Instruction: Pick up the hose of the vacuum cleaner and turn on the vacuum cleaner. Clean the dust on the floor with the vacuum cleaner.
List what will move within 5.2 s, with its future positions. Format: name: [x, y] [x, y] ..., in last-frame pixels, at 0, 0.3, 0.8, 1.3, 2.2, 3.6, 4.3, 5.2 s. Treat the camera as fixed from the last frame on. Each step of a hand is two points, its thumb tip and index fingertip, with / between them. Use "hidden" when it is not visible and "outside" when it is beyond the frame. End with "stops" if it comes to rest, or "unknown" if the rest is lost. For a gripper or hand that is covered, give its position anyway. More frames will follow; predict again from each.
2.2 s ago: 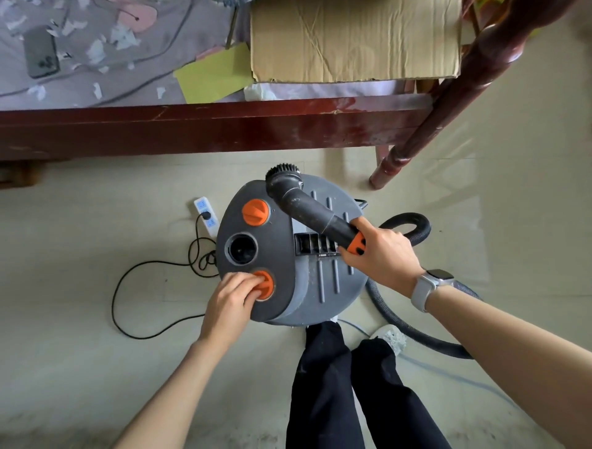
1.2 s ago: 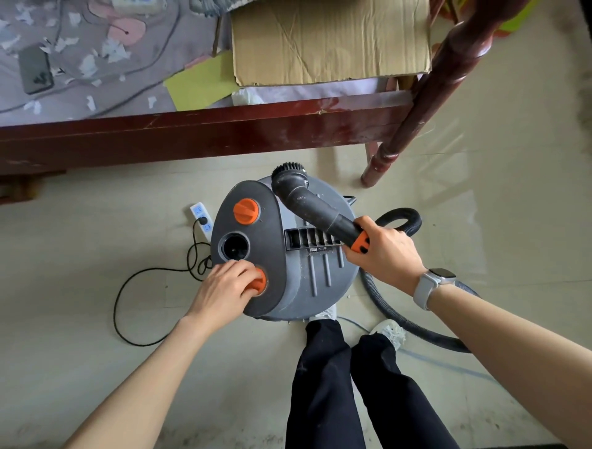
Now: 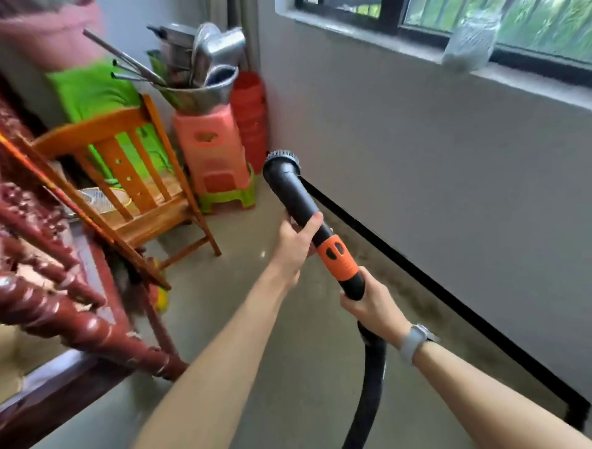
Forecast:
black vacuum hose with orange-trimmed handle and brush nozzle: [340, 262] [351, 154] [310, 79] [304, 63] [287, 140] [276, 185] [280, 171] [275, 177]
left hand: [318, 217]/[308, 211] [338, 118]/[328, 111] [304, 60]/[294, 52] [302, 51]/[293, 48] [284, 133]/[283, 133] [269, 204]/[265, 195] [268, 202]/[263, 190] [268, 202]/[264, 190]
right hand: [343, 299]/[351, 293] [348, 183]/[358, 178] [310, 100]/[316, 97] [305, 78]/[310, 75] [285, 145]/[290, 144] [276, 186]/[280, 187] [278, 172]/[283, 174] [273, 178]/[276, 181]

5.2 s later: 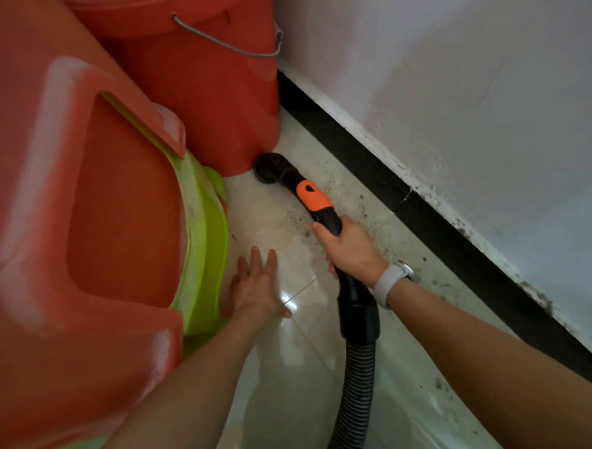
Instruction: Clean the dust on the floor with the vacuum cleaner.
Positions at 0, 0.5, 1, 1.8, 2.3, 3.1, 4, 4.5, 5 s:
black vacuum hose with orange-trimmed handle and brush nozzle: [323, 213] [316, 242] [336, 275] [328, 288] [314, 298] [343, 251] [424, 331] [339, 273] [303, 358]
left hand: [290, 311]/[271, 246] [293, 304]/[264, 255] [335, 240]/[325, 246] [328, 243]/[309, 228] [313, 255]/[298, 243] [344, 203]/[331, 199] [426, 274]/[394, 255] [341, 216]/[318, 206] [298, 290]/[276, 278]
right hand: [313, 221]/[324, 230] [306, 252]/[322, 255] [332, 296]/[351, 289] [327, 334]/[345, 332] [306, 345]/[321, 343] [332, 281]/[348, 283] [408, 368]/[421, 373] [324, 298]/[333, 312] [289, 402]/[306, 395]

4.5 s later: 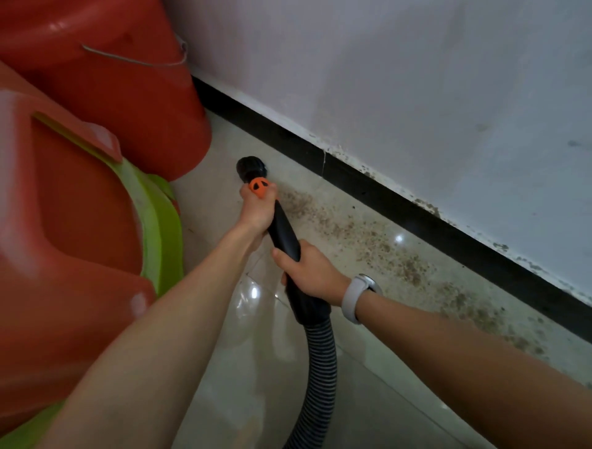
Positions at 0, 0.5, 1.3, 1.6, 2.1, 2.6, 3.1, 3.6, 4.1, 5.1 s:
black vacuum hose with orange-trimmed handle and brush nozzle: [281, 230] [266, 300] [309, 317] [278, 290] [280, 252] [295, 265] [316, 303] [307, 297] [294, 299] [313, 302]
left hand: [272, 185]/[254, 183] [249, 250]/[232, 248] [294, 264]/[271, 259] [266, 240]/[241, 238] [272, 210]/[258, 204] [290, 223]/[274, 212] [313, 260]/[293, 242] [296, 242]/[296, 249] [277, 239]/[283, 247] [302, 252]/[308, 260]
right hand: [270, 248]/[281, 259] [258, 330]/[273, 326] [301, 353]/[317, 350] [267, 317]/[286, 315] [269, 277]/[287, 279] [285, 287]/[302, 290] [307, 334]/[322, 338] [301, 342]/[316, 337] [288, 359]/[305, 333] [305, 356]/[321, 337]

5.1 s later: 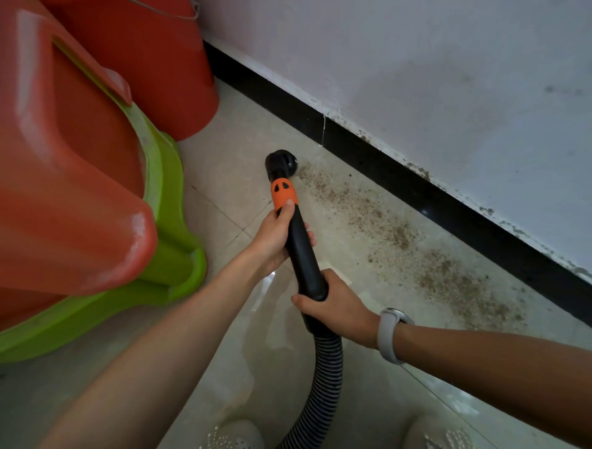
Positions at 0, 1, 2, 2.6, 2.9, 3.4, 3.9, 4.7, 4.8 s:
black vacuum hose with orange-trimmed handle and brush nozzle: [302, 248] [276, 201] [321, 230] [318, 255] [320, 292] [337, 321] [304, 300] [343, 320] [341, 315]
left hand: [294, 201]/[300, 212] [276, 274]/[284, 296] [308, 318]/[298, 336] [325, 347]/[301, 374] [348, 402]/[325, 426] [374, 365]/[347, 344] [329, 346]/[317, 333] [366, 379]/[351, 357] [360, 366]/[347, 350]
right hand: [290, 293]/[307, 280] [258, 179]/[269, 179] [304, 201]/[310, 204] [295, 221]/[301, 223] [288, 254]/[293, 255] [309, 275]/[314, 283] [281, 245]/[291, 249] [316, 265]/[321, 262] [317, 258]/[322, 255]

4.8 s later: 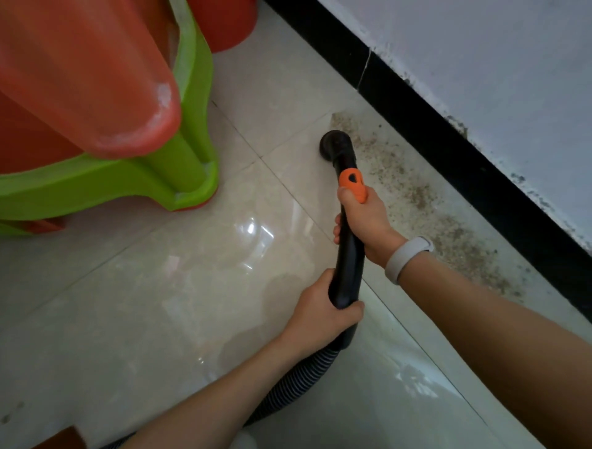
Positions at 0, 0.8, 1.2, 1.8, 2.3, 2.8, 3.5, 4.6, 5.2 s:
black vacuum hose with orange-trimmed handle and brush nozzle: [351, 248] [349, 202] [349, 210] [381, 256] [387, 260] [307, 191] [311, 238] [361, 262] [392, 285]
left hand: [360, 299]/[351, 281] [349, 234]/[348, 220] [352, 237]/[351, 226] [377, 286]/[376, 279] [378, 287]/[381, 281] [310, 214]/[309, 210] [312, 271]/[315, 267] [355, 290]/[360, 286] [380, 316]/[385, 315]
right hand: [337, 189]/[341, 190] [355, 144]/[360, 149] [359, 149]/[369, 155] [403, 197]/[408, 205] [412, 199]/[417, 207] [306, 132]/[321, 134] [313, 175]/[326, 177] [381, 201]/[388, 207] [421, 229]/[425, 234]

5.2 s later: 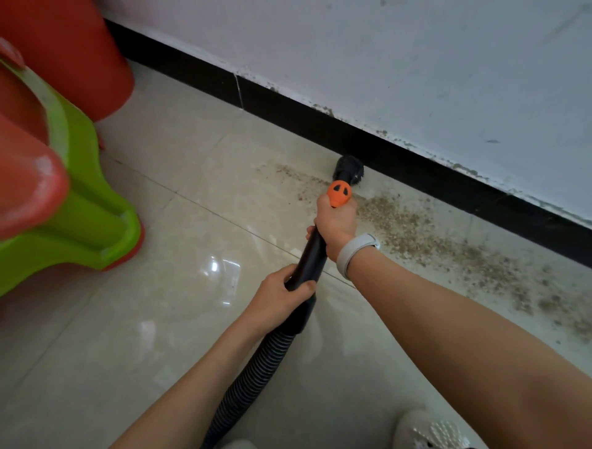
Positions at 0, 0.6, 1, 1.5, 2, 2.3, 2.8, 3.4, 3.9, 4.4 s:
black vacuum hose with orange-trimmed handle and brush nozzle: [315, 252] [293, 231] [318, 249] [375, 275] [437, 295] [406, 280] [260, 238] [259, 236] [301, 280] [319, 287]
left hand: [313, 280]/[314, 276] [296, 248]/[296, 242] [320, 270]/[321, 263] [368, 302]/[369, 297] [427, 320]/[426, 315] [397, 306]/[398, 302] [265, 255]/[270, 260] [263, 250]/[267, 258] [331, 318]/[322, 323] [231, 315]/[208, 277]
right hand: [322, 198]/[328, 202] [289, 175]/[300, 176] [320, 193]/[329, 195] [387, 223]/[393, 227] [460, 247]/[464, 252] [425, 227]/[431, 230] [240, 182]/[248, 183] [243, 186]/[249, 189] [263, 236]/[267, 240] [262, 255]/[265, 250]

